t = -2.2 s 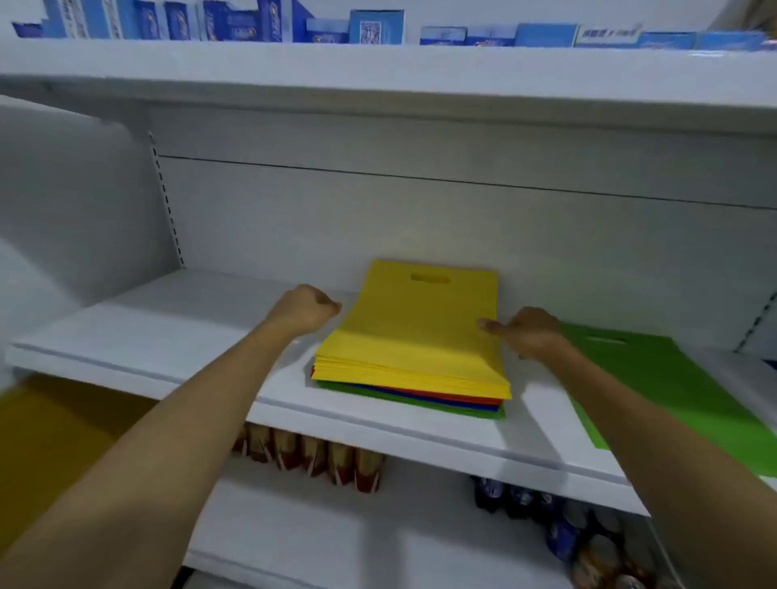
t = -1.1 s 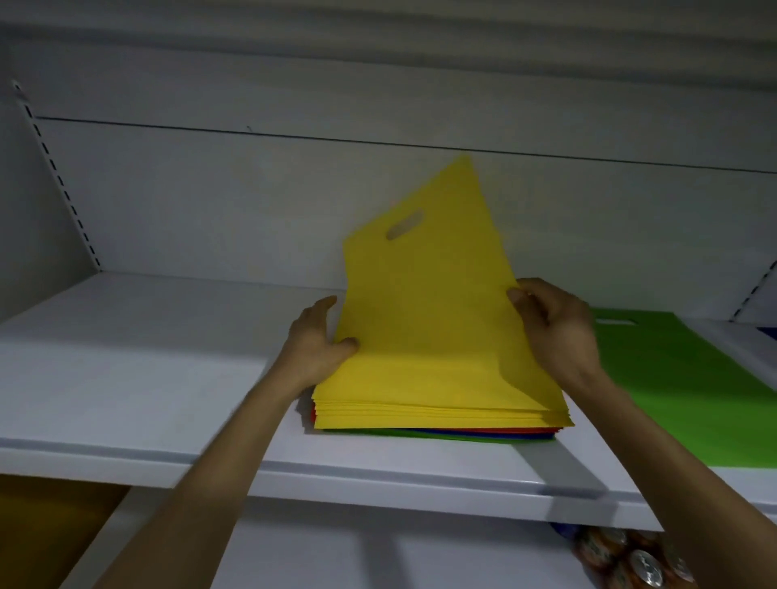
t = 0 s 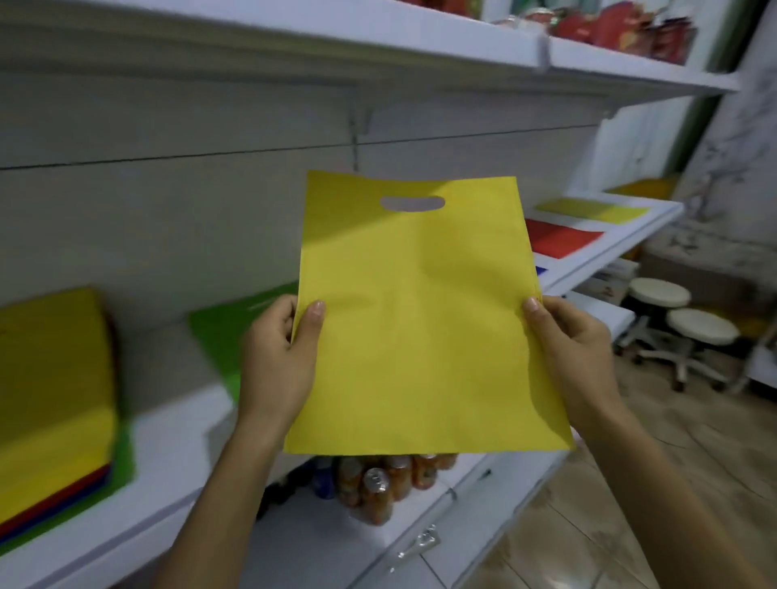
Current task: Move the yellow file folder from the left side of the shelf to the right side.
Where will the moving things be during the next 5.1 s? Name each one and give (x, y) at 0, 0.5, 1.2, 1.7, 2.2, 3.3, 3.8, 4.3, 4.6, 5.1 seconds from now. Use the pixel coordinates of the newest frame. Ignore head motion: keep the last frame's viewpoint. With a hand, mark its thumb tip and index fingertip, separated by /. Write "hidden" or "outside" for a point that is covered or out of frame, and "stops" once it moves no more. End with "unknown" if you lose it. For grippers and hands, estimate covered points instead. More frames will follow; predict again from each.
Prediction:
yellow bag with cut-out handle: (420, 316) (758, 296) (722, 213) (690, 179) (666, 174) (642, 188) (644, 199) stops
left hand: (323, 292)/(314, 321) (622, 288)/(614, 313) (654, 223)/(661, 229) (636, 199)/(630, 201) (612, 203)/(605, 195) (616, 209)/(587, 218) (606, 207)/(590, 203) (623, 253)/(604, 249) (698, 354)/(697, 336) (685, 579)/outside
right hand: (528, 298)/(516, 302) outside (756, 246)/(746, 251) (690, 209)/(684, 212) (641, 188)/(641, 194) (616, 204)/(611, 206) (619, 193)/(613, 190) (620, 221)/(604, 215) (654, 271)/(621, 255) (588, 384)/(538, 361)

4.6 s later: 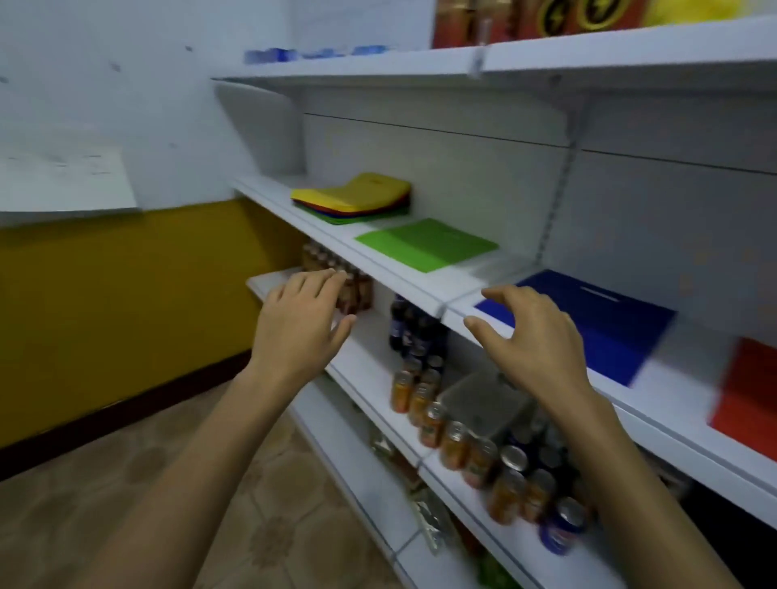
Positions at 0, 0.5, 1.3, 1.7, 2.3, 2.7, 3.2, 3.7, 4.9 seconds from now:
yellow bag with cut-out handle: (357, 194) (357, 194) (357, 194) (357, 194) (358, 198) (391, 172) (480, 288) (685, 445) outside
left hand: (349, 319)/(336, 277) (242, 266)/(228, 227) (314, 184)/(313, 170) (335, 187)/(332, 185) (344, 186)/(347, 178) (365, 164)/(372, 166) (444, 234)/(447, 230) (614, 317)/(629, 320) outside
right hand: (469, 315)/(481, 288) (318, 252)/(328, 233) (353, 189)/(363, 175) (362, 189)/(376, 203) (373, 176)/(380, 184) (400, 150)/(395, 151) (491, 278)/(488, 283) (686, 509)/(691, 518) unknown

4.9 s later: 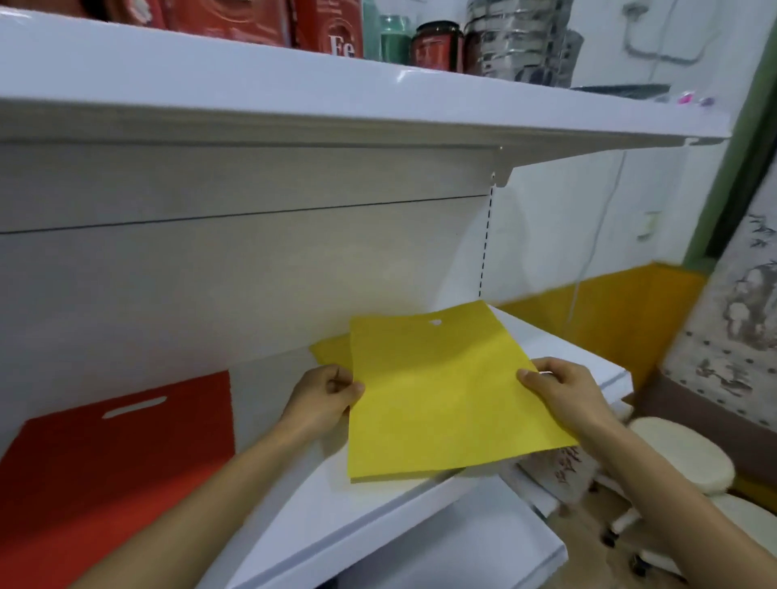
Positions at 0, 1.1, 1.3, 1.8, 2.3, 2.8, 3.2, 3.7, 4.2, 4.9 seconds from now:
yellow bag with cut-out handle: (439, 389) (418, 380) (408, 382) stops
left hand: (361, 384)/(352, 392) (353, 399)/(345, 388) (356, 401)/(346, 385) (108, 381)/(78, 309) unknown
right hand: (520, 370)/(516, 377) (471, 361)/(475, 354) (473, 354)/(478, 340) (250, 362)/(227, 307) unknown

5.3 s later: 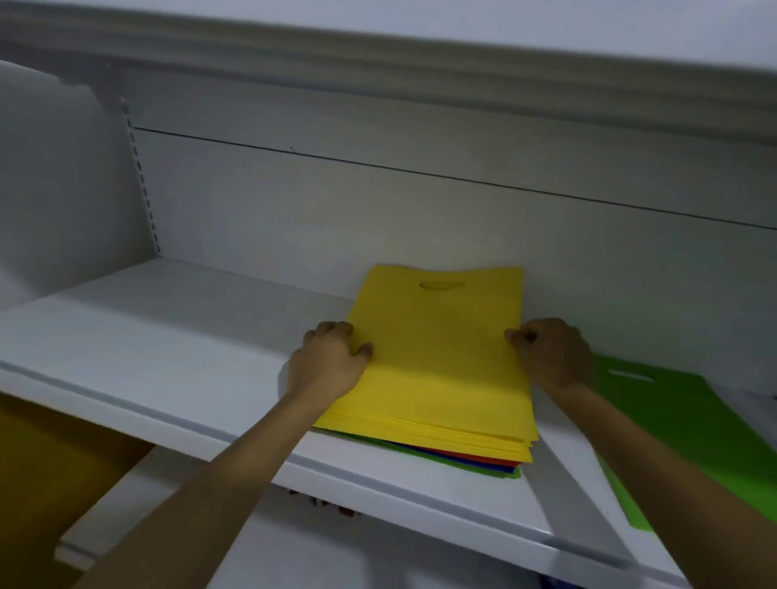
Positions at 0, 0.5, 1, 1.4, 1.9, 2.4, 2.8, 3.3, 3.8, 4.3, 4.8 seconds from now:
yellow bag with cut-out handle: (435, 350) (441, 343) (441, 348) (565, 380) outside hidden hidden hidden hidden outside outside
left hand: (367, 340)/(349, 322) (375, 326)/(363, 302) (365, 296)/(356, 309) (484, 294)/(472, 308) outside unknown
right hand: (508, 328)/(519, 352) (522, 310)/(516, 312) (526, 326)/(527, 326) (686, 390)/(682, 392) unknown

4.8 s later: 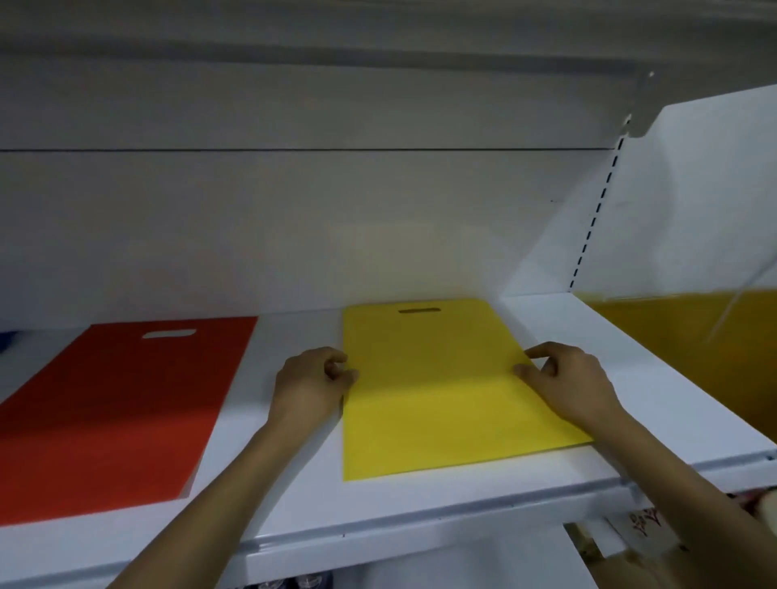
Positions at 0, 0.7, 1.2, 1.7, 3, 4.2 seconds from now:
yellow bag with cut-out handle: (439, 384) (427, 372) (408, 330) stops
left hand: (354, 367)/(343, 352) (354, 362)/(344, 357) (247, 376)/(249, 370) outside unknown
right hand: (516, 363)/(525, 353) (510, 364)/(521, 353) (453, 339)/(454, 313) (36, 494)/(29, 462) unknown

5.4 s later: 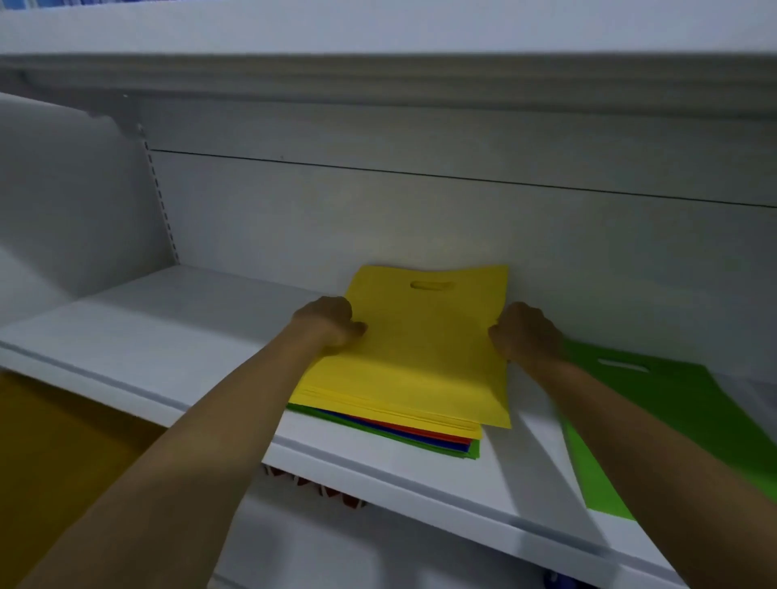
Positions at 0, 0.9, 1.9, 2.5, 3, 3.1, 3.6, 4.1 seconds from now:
yellow bag with cut-out handle: (419, 342) (545, 344) hidden hidden hidden hidden hidden outside
left hand: (366, 322)/(343, 314) (473, 283)/(454, 287) unknown
right hand: (500, 328)/(506, 334) (638, 339)/(668, 323) unknown

